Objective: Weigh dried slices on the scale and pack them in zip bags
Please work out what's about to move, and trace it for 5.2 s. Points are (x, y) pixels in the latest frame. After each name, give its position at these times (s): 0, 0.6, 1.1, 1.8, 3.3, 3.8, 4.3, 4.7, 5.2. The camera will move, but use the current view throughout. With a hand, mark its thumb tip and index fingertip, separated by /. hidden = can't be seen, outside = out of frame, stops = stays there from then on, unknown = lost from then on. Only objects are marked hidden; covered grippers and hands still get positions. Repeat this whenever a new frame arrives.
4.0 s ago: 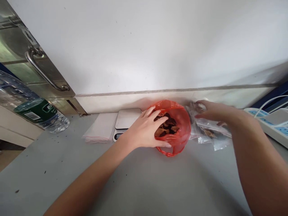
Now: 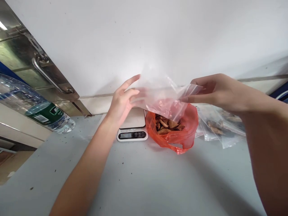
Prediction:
clear zip bag for dried slices: (163, 96) (140, 102) (125, 107) (90, 130) (105, 127) stops
clear zip bag for dried slices: (233, 121) (233, 121) (233, 121) (233, 121) (233, 121) (233, 121) (233, 120) (228, 97) (162, 110)
left hand: (140, 87)/(144, 78) (126, 86)/(118, 100) (115, 110)/(112, 114) unknown
right hand: (173, 102)/(189, 103) (151, 110)/(169, 109) (141, 103)/(147, 108) (107, 128)/(107, 136) (200, 92)/(197, 94) (218, 110)/(223, 100) (209, 111)/(216, 101) (215, 95)/(219, 90) (170, 112)/(168, 113)

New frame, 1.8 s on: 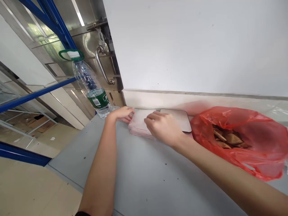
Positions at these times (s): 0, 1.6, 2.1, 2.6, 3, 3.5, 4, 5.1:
clear zip bag for dried slices: (142, 120) (157, 120) (157, 120) (157, 120) (157, 120) (157, 120) hidden hidden
clear zip bag for dried slices: outside outside outside outside outside (278, 118) (215, 118) (215, 119)
right hand: (153, 122)/(149, 129) outside outside outside outside (280, 123)/(262, 124) (227, 126)/(234, 131) (218, 127)/(231, 131)

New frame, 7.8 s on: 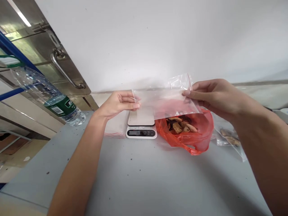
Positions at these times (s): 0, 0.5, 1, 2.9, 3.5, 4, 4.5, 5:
clear zip bag for dried slices: (164, 101) (106, 102) (113, 123) (114, 122) (114, 122) (114, 122) (114, 122) hidden
clear zip bag for dried slices: (231, 139) (231, 139) (231, 139) (231, 139) (244, 135) (240, 110) (176, 119) (158, 106)
left hand: (144, 109)/(139, 102) (102, 113)/(103, 116) (107, 123)/(111, 112) (192, 133)/(184, 123) (188, 133)/(185, 120) (188, 110)/(185, 107) (180, 89)/(188, 97) (145, 90)/(154, 91)
right hand: (173, 95)/(192, 101) (119, 98)/(117, 102) (112, 136)/(115, 139) (230, 114)/(226, 103) (227, 118)/(251, 120) (237, 99)/(254, 96) (176, 115)/(186, 102) (178, 110)/(181, 113)

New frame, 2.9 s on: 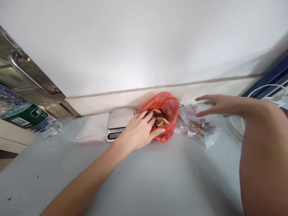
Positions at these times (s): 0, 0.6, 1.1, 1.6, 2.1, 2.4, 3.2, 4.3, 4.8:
clear zip bag for dried slices: (202, 126) (205, 127) (194, 106) (143, 120) (128, 108) (126, 111) (128, 117) (138, 105) (145, 93)
left hand: (165, 130)/(160, 121) (162, 130)/(161, 119) (155, 110)/(157, 107) (139, 92)/(154, 98) (118, 93)/(128, 94) (119, 101)/(119, 96) (123, 121)/(121, 130) (127, 93)/(126, 98) (136, 84)/(135, 87)
right hand: (194, 109)/(193, 100) (193, 113)/(208, 114) (193, 97)/(203, 94) (143, 116)/(154, 103) (142, 112)/(150, 114) (134, 119)/(148, 117) (128, 122)/(141, 121) unknown

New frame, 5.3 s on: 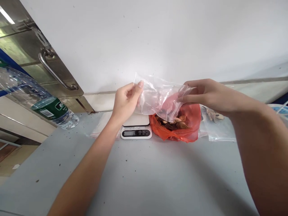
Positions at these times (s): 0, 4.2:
clear zip bag for dried slices: (160, 98) (110, 124)
left hand: (145, 81)/(140, 98) (190, 146)/(183, 134)

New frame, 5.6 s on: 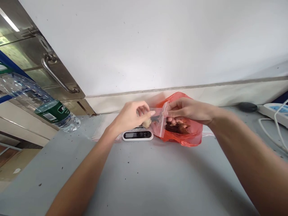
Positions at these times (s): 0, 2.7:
clear zip bag for dried slices: (153, 119) (178, 87)
left hand: (152, 112)/(148, 115) (170, 66)/(166, 74)

